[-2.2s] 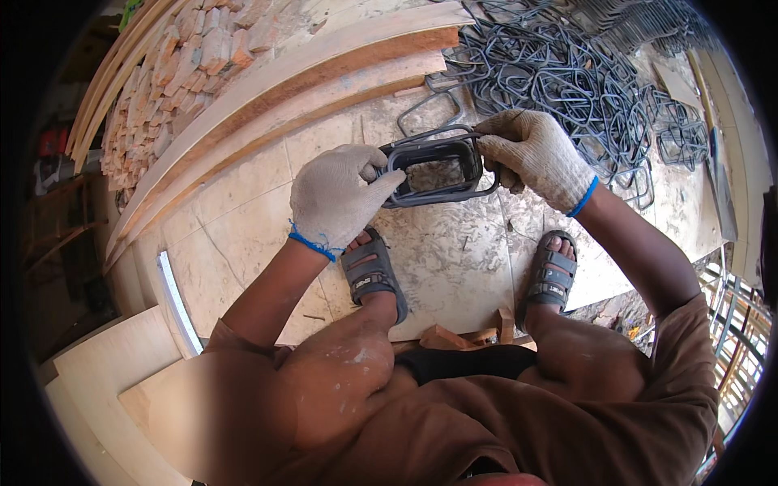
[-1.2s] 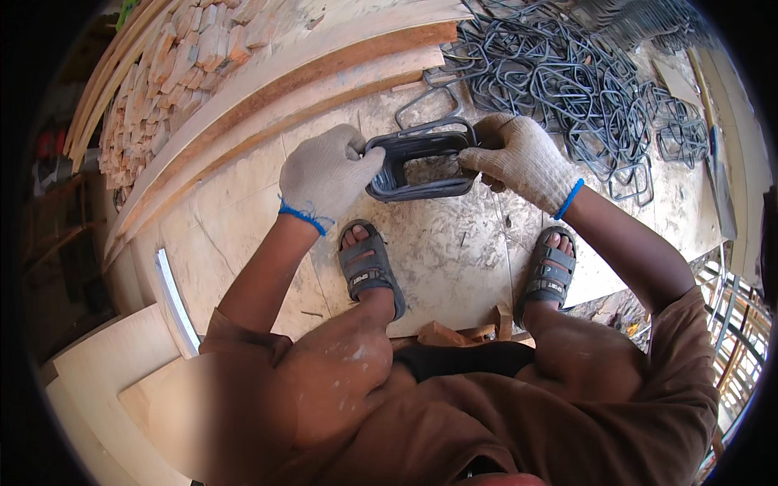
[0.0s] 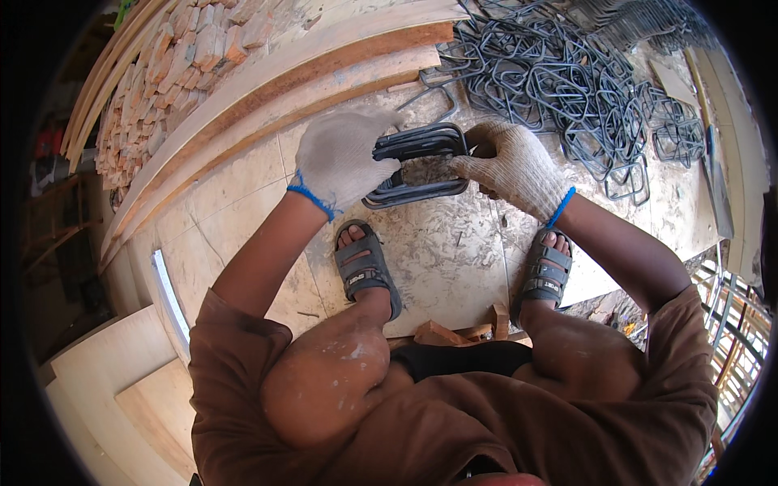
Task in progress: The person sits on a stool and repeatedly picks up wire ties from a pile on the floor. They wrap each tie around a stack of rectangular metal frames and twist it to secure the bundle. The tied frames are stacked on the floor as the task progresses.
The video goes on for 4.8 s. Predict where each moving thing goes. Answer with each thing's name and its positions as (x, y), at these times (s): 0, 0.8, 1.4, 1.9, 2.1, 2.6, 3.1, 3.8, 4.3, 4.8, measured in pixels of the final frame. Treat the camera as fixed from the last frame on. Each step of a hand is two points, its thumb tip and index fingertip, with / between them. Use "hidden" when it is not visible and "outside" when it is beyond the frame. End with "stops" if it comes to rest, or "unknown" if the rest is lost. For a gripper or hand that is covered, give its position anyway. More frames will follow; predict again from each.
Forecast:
rectangular metal frame: hidden hidden hidden hidden hidden hidden hidden (552, 88) (587, 85) (586, 98)
left hand: (398, 150)/(389, 123) (404, 146)/(393, 133) (405, 146)/(394, 134) (417, 188)/(416, 110) (419, 193)/(418, 117) (422, 199)/(417, 115) (425, 196)/(415, 111) (429, 174)/(437, 148) (460, 170)/(465, 110) (487, 168)/(486, 93)
right hand: (455, 165)/(467, 148) (462, 198)/(459, 126) (456, 195)/(456, 115) (458, 189)/(455, 116) (449, 186)/(453, 119) (525, 136)/(518, 119) (563, 117)/(563, 112) (548, 96)/(554, 97) (606, 117)/(601, 110) (593, 128)/(590, 126)

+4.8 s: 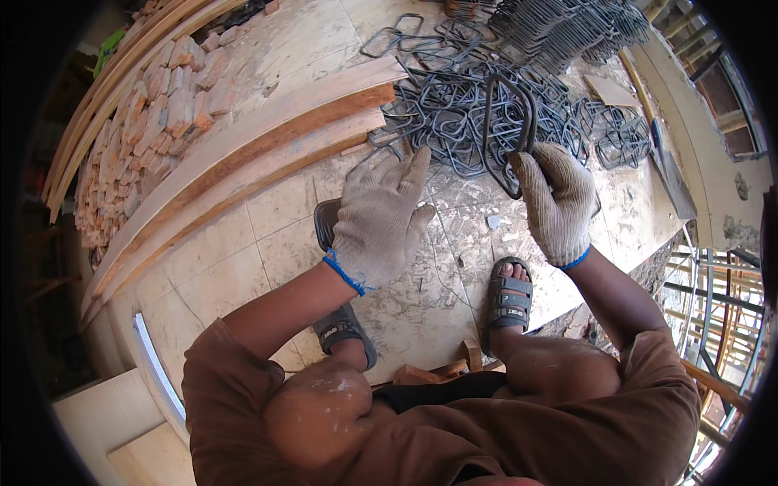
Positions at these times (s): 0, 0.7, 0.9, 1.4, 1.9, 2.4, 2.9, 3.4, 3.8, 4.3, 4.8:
rectangular metal frame: (509, 135) (484, 129) (436, 145) (391, 188) (369, 211) (363, 216) (367, 215) hidden hidden hidden hidden
bunch of thin wire ties: hidden hidden hidden hidden hidden hidden hidden (405, 174) (395, 176) (358, 166) (363, 147)
left hand: (430, 216)/(419, 149) (430, 183)/(421, 179) (438, 188)/(429, 177) (327, 180)/(342, 189) (321, 220)/(325, 211) (316, 225)/(312, 210) (321, 225)/(301, 190) (405, 218)/(419, 177) (408, 189)/(407, 186) (385, 161)/(387, 180) (375, 131)/(386, 169)
right hand: (515, 161)/(515, 159) (501, 167)/(501, 154) (466, 189)/(468, 177) (415, 222)/(418, 212) (394, 243)/(383, 232) (385, 245)/(380, 236) (431, 273)/(426, 262) (421, 282)/(443, 263) (449, 268)/(449, 268) (473, 201)/(477, 206) (458, 205)/(468, 209)

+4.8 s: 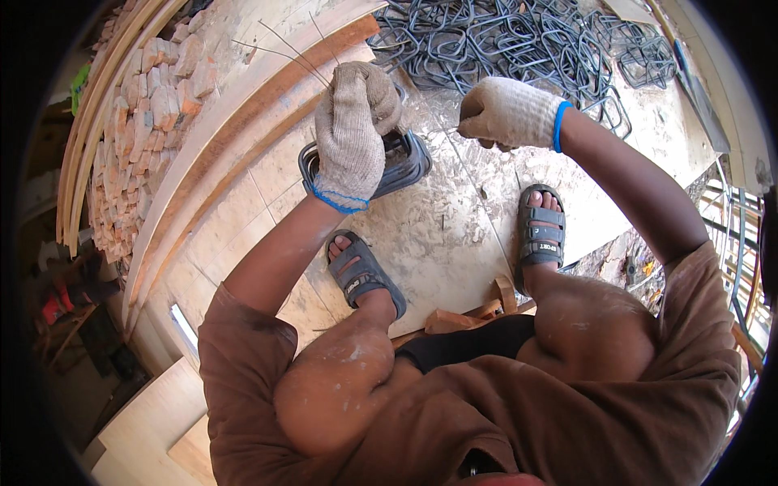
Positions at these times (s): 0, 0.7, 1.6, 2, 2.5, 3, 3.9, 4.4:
bunch of thin wire ties: (331, 85) (425, 108) (434, 114) (428, 111) (427, 114) (441, 115) (442, 159) (437, 139)
left hand: (339, 64)/(366, 104) (395, 83)/(414, 94) (449, 139)/(423, 77) (438, 124)/(433, 108) (406, 104)/(419, 101) (362, 123)/(386, 145) (401, 132)/(418, 163) (440, 140)/(431, 117)
right hand: (467, 132)/(480, 135) (459, 111)/(436, 107) (442, 123)/(435, 109) (430, 127)/(428, 95) (446, 107)/(445, 95) (482, 97)/(483, 83) (448, 177)/(452, 147) (448, 135)/(446, 125)

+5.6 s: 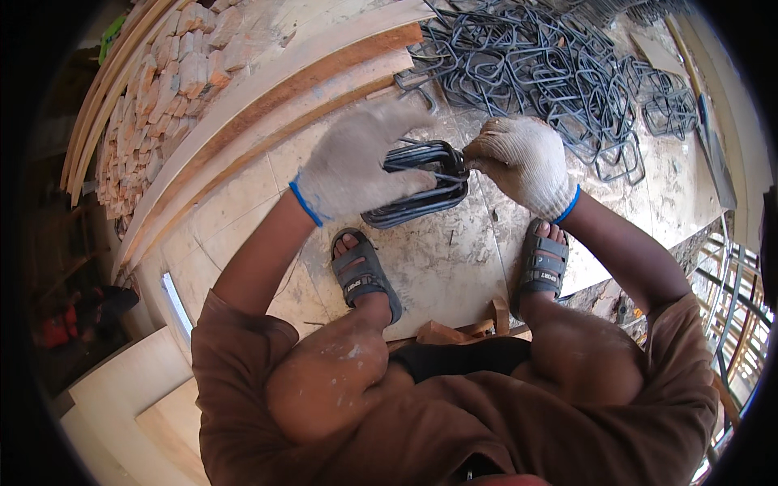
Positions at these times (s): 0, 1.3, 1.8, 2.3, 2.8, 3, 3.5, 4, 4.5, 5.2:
stack of rectangular metal frames: (415, 183) (409, 173) (402, 162) (398, 167) (400, 170) (398, 163) (400, 167) (396, 173) (405, 176) (416, 167)
bunch of thin wire ties: (463, 168) (454, 144) (447, 138) (454, 142) (452, 146) (453, 148) (457, 147) (454, 153) (459, 138) (452, 136)
left hand: (423, 188)/(430, 123) (398, 201)/(385, 136) (396, 200)/(376, 161) (393, 206)/(382, 185) (414, 209)/(402, 172) (419, 203)/(402, 178) (421, 205)/(411, 170) (415, 209)/(406, 183) (434, 207)/(415, 157) (430, 194)/(419, 134)
right hand: (474, 165)/(472, 153) (461, 152)/(467, 136) (458, 152)/(463, 137) (457, 153)/(462, 138) (457, 156)/(462, 141) (457, 158)/(462, 142) (461, 159)/(466, 143) (457, 166)/(460, 150) (468, 150)/(472, 132) (457, 151)/(461, 133)

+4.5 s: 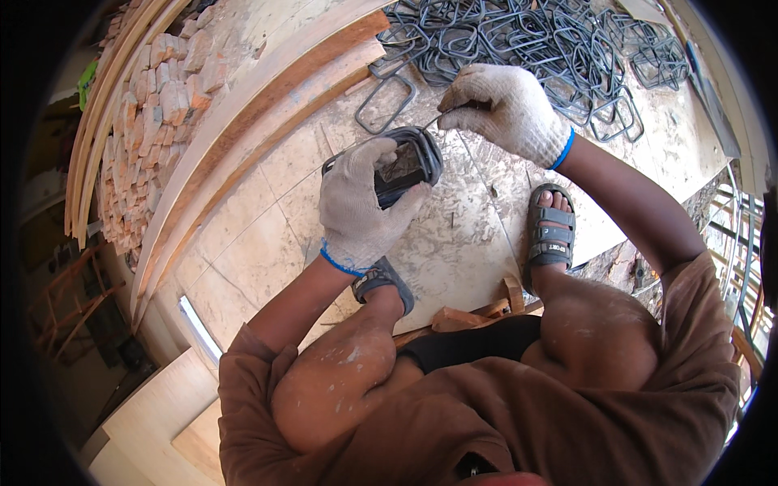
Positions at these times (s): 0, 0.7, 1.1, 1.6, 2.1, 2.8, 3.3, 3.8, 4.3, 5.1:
stack of rectangular metal frames: (387, 168) (397, 157) (397, 158) (396, 160) (399, 158) (397, 156) (399, 156) (397, 157) (402, 161) (389, 169)
bunch of thin wire ties: (435, 119) (426, 118) (427, 122) (426, 122) (429, 122) hidden hidden hidden hidden (515, 141)
left hand: (422, 194)/(393, 146) (417, 181)/(393, 122) (421, 185)/(376, 105) (418, 181)/(378, 112) (414, 177)/(378, 109) (420, 181)/(379, 108) (422, 179)/(381, 106) (420, 186)/(376, 110) (428, 188)/(392, 116) (382, 206)/(329, 140)
right hand: (446, 130)/(448, 111) (435, 133)/(437, 113) (437, 128)/(442, 109) (436, 128)/(440, 109) (439, 134)/(441, 115) (479, 113)/(500, 54) (456, 220)/(458, 174) (415, 185)/(406, 115) stops

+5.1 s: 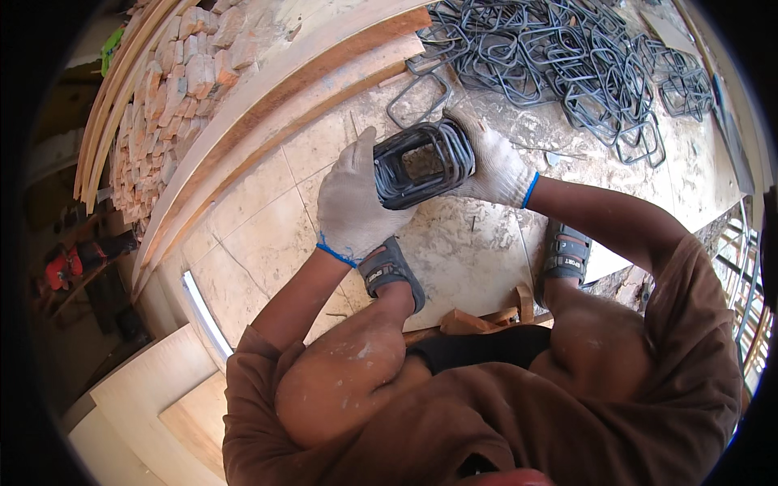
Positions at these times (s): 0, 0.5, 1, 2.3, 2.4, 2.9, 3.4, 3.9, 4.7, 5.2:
stack of rectangular metal frames: (422, 164) (426, 152) (447, 151) (434, 157) (435, 154) (436, 154) (432, 161) (433, 156) (422, 161) (418, 155)
bunch of thin wire ties: (550, 152) (550, 152) hidden (511, 143) (504, 134) (504, 130) (475, 121) (453, 109) (443, 83) (434, 77)
left hand: (411, 200)/(366, 128) (422, 187)/(376, 118) (436, 174)/(414, 102) (446, 187)/(431, 106) (446, 185)/(431, 105) (454, 182)/(442, 109) (463, 184)/(449, 109) (459, 183)/(440, 112) (470, 172)/(449, 123) (447, 138)/(446, 116)
right hand: (440, 187)/(448, 109) (441, 174)/(452, 102) (458, 138)/(442, 111) (498, 130)/(493, 133) (499, 121)/(495, 124) (485, 123)/(484, 119) (484, 126)/(478, 116) (460, 110)/(458, 114) (447, 57)/(434, 85) (445, 51)/(424, 56)

